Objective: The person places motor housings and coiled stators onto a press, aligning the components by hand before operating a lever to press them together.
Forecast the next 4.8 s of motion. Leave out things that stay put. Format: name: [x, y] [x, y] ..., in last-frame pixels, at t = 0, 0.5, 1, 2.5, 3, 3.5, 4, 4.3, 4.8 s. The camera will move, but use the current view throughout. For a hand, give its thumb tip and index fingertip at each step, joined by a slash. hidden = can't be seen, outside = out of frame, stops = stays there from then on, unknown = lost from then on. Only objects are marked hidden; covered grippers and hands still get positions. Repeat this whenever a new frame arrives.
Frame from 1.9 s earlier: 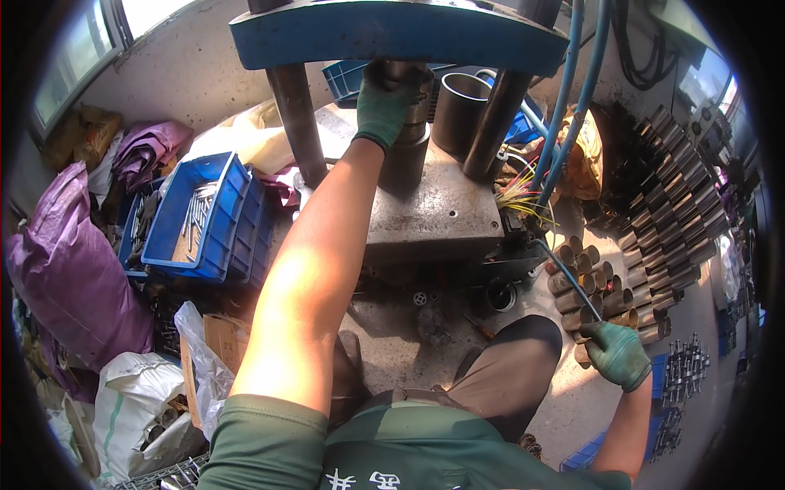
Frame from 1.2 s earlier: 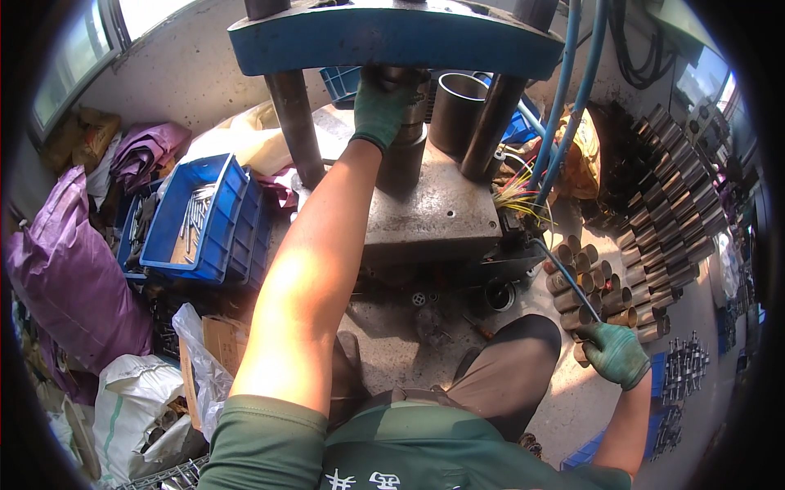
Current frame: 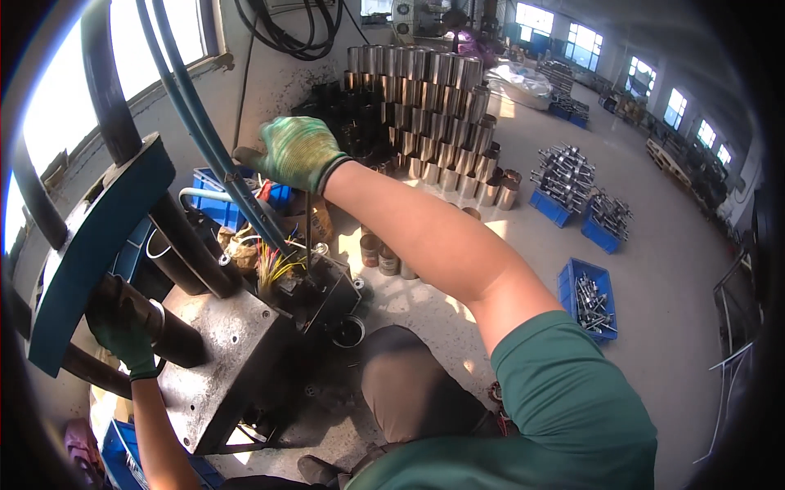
press lever with ball knob: [308, 227] [315, 221] [319, 225] [366, 270] stops
steel motor housing: [146, 317] [146, 317] [146, 317] [146, 383] [217, 369] [224, 363] [243, 360] [247, 363] [270, 368]
small thin steel tube: [113, 294] [128, 290] [126, 289] hidden [171, 394] stops
left hand: [119, 297]/[99, 288] [127, 285]/[124, 274] [130, 296]/[121, 295] [162, 388]/[152, 396] [177, 391]/[196, 361] [174, 385]/[198, 355] [260, 385]/[184, 361] [264, 387]/[188, 364] [284, 389]/[224, 361]
right hand: [240, 155]/[280, 151] [259, 154]/[290, 155] [268, 157]/[293, 152] [297, 379]/[278, 374] [272, 396]/[228, 344] [252, 352]/[249, 350] [252, 347]/[244, 338] [255, 349]/[248, 341] [280, 361]/[261, 348]

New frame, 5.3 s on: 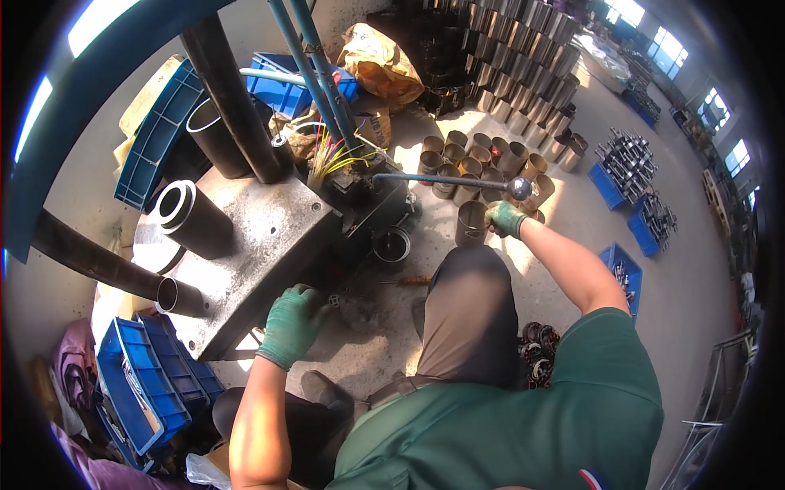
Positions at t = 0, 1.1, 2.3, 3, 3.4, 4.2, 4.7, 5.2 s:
steel motor housing: [472, 224] [522, 179] hidden hidden hidden hidden hidden hidden
coiled stator with wires: hidden hidden hidden [199, 243] [187, 277] [185, 321] stops
wide dark support cylinder: [199, 222] [199, 222] [197, 229] [252, 217] [261, 209] [262, 212] [242, 228] [209, 239]
thick-walled steel pusher sleeve: [174, 205] [174, 205] [169, 210] [214, 238] [220, 230] [349, 177] [345, 173] [277, 200]
left hand: [318, 315]/[312, 304] [329, 359]/[322, 347] [191, 252]/[196, 249] [212, 242]/[193, 225] [206, 263]/[187, 251] [303, 222]/[271, 186] [283, 230]/[255, 212] [195, 246]/[170, 238]
right hand: [476, 219]/[478, 220] [506, 196]/[509, 195] [182, 228]/[159, 206] [259, 200]/[257, 164] [273, 183]/[265, 168] [357, 146]/[350, 150] [362, 141]/[358, 143] [289, 179]/[278, 154]

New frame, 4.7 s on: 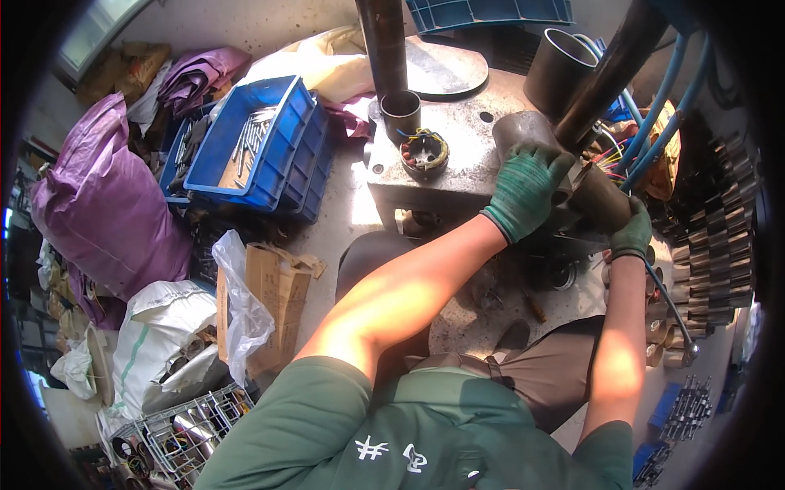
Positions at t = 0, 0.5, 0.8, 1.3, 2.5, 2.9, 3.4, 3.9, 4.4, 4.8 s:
coiled stator with wires: [424, 154] [424, 154] [424, 154] hidden [531, 187] [536, 188] [550, 183] [555, 192] [567, 233] [582, 368]
wide dark support cylinder: [530, 149] [500, 125] [487, 96] [502, 97] stops
thick-walled steel pusher sleeve: [600, 200] [577, 170] [571, 167] [566, 153] stops
left hand: [562, 191]/[570, 160] [497, 118]/[473, 85] [481, 110]/[468, 85] [444, 150]/[434, 143] [499, 166]/[520, 164] [508, 165]/[521, 160] [533, 195]/[528, 165] [530, 210]/[541, 205] [533, 219]/[564, 193] [518, 221]/[543, 196]
right hand: [631, 196]/[625, 192] [597, 168]/[612, 147] [580, 179]/[595, 150] [586, 169]/[600, 140] [553, 221]/[551, 180] [553, 220]/[557, 177] [564, 212]/[573, 170] [583, 196]/[564, 182] [574, 239]/[576, 219] [583, 374]/[589, 374]

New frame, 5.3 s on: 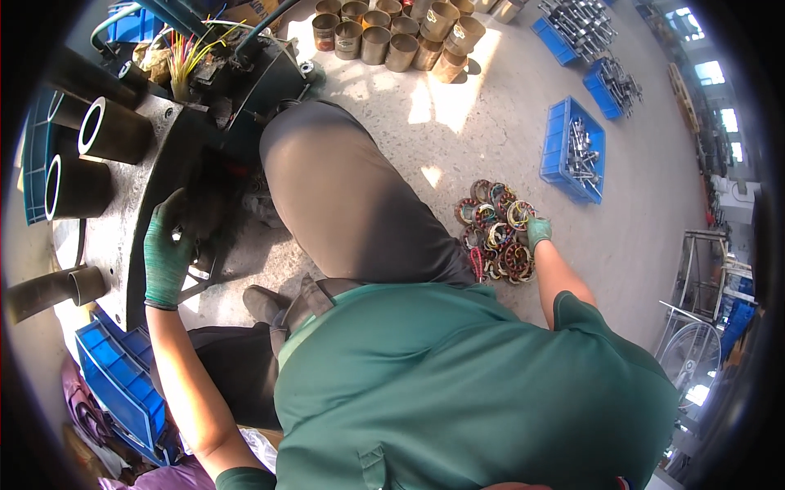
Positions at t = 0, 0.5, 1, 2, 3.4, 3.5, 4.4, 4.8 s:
steel motor housing with label: hidden hidden hidden hidden outside outside [152, 170] [178, 175]
coiled stator with wires: [521, 216] [504, 206] hidden hidden hidden hidden hidden hidden
left hand: [189, 224]/[182, 190] [194, 240]/[189, 215] [194, 248]/[186, 224] outside outside outside [127, 213]/[130, 190] [168, 203]/[170, 180]
right hand: [523, 210]/[524, 216] [452, 219]/[454, 208] [431, 228]/[429, 223] [220, 190]/[215, 190] [226, 169]/[221, 168] [217, 184]/[211, 186] [143, 217]/[125, 153] [172, 226]/[133, 171]

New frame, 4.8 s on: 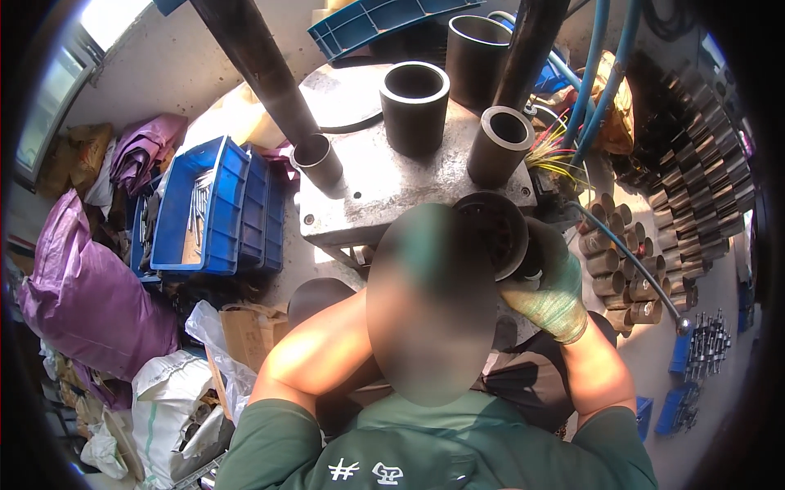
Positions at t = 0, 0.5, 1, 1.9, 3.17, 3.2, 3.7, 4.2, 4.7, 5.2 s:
press lever with ball knob: [635, 262] [635, 262] [635, 262] [635, 262] [635, 262] [635, 262] [633, 229] [627, 190] [621, 194] [623, 198]
steel motor housing with label: [493, 235] [465, 208] [521, 213] [464, 65] hidden hidden [415, 55] stops
thick-walled steel pusher sleeve: [499, 146] [499, 146] [499, 146] [499, 146] [499, 146] [499, 146] [497, 135] [468, 207] outside outside
left hand: [468, 238]/[480, 224] [417, 191]/[415, 159] [458, 211]/[448, 172] [521, 268]/[517, 246] [494, 257]/[496, 233] [495, 250]/[496, 223] [521, 161]/[478, 109] [481, 207]/[448, 164] outside outside
right hand: [495, 286]/[518, 223] [532, 235]/[504, 201] [565, 202]/[517, 184] [493, 58]/[521, 25] [611, 225]/[609, 195] [625, 241]/[625, 214] [687, 230]/[692, 218] [684, 136]/[685, 127] [667, 131]/[673, 131] [671, 139]/[672, 132]

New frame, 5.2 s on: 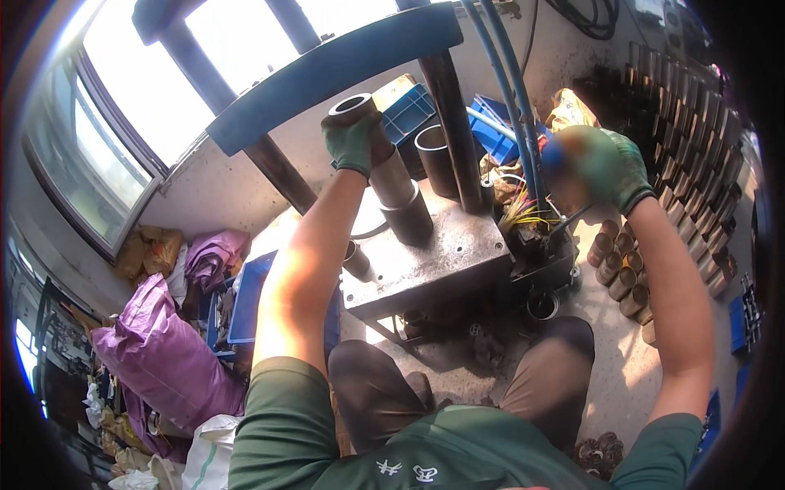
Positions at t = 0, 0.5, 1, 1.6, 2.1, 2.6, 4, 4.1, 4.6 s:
press lever with ball knob: [574, 218] [580, 225] [579, 247] [578, 273] [581, 281] stops
thick-walled steel pusher sleeve: [361, 129] [367, 149] stops
small thin steel tube: [355, 258] [355, 258] [349, 257] [344, 126] [357, 116] [356, 116] [364, 132] [364, 134] [367, 140]
left hand: [378, 114]/[362, 111] [394, 143]/[364, 135] [361, 253]/[336, 256] [356, 122]/[333, 117] [379, 120]/[351, 121] [379, 120]/[350, 121] [388, 133]/[358, 135] [389, 135]/[358, 135] [391, 141]/[359, 141]
right hand: [574, 149]/[580, 141] [593, 181]/[601, 170] [618, 246]/[605, 214] [601, 333]/[598, 319] [597, 348]/[603, 349] stops

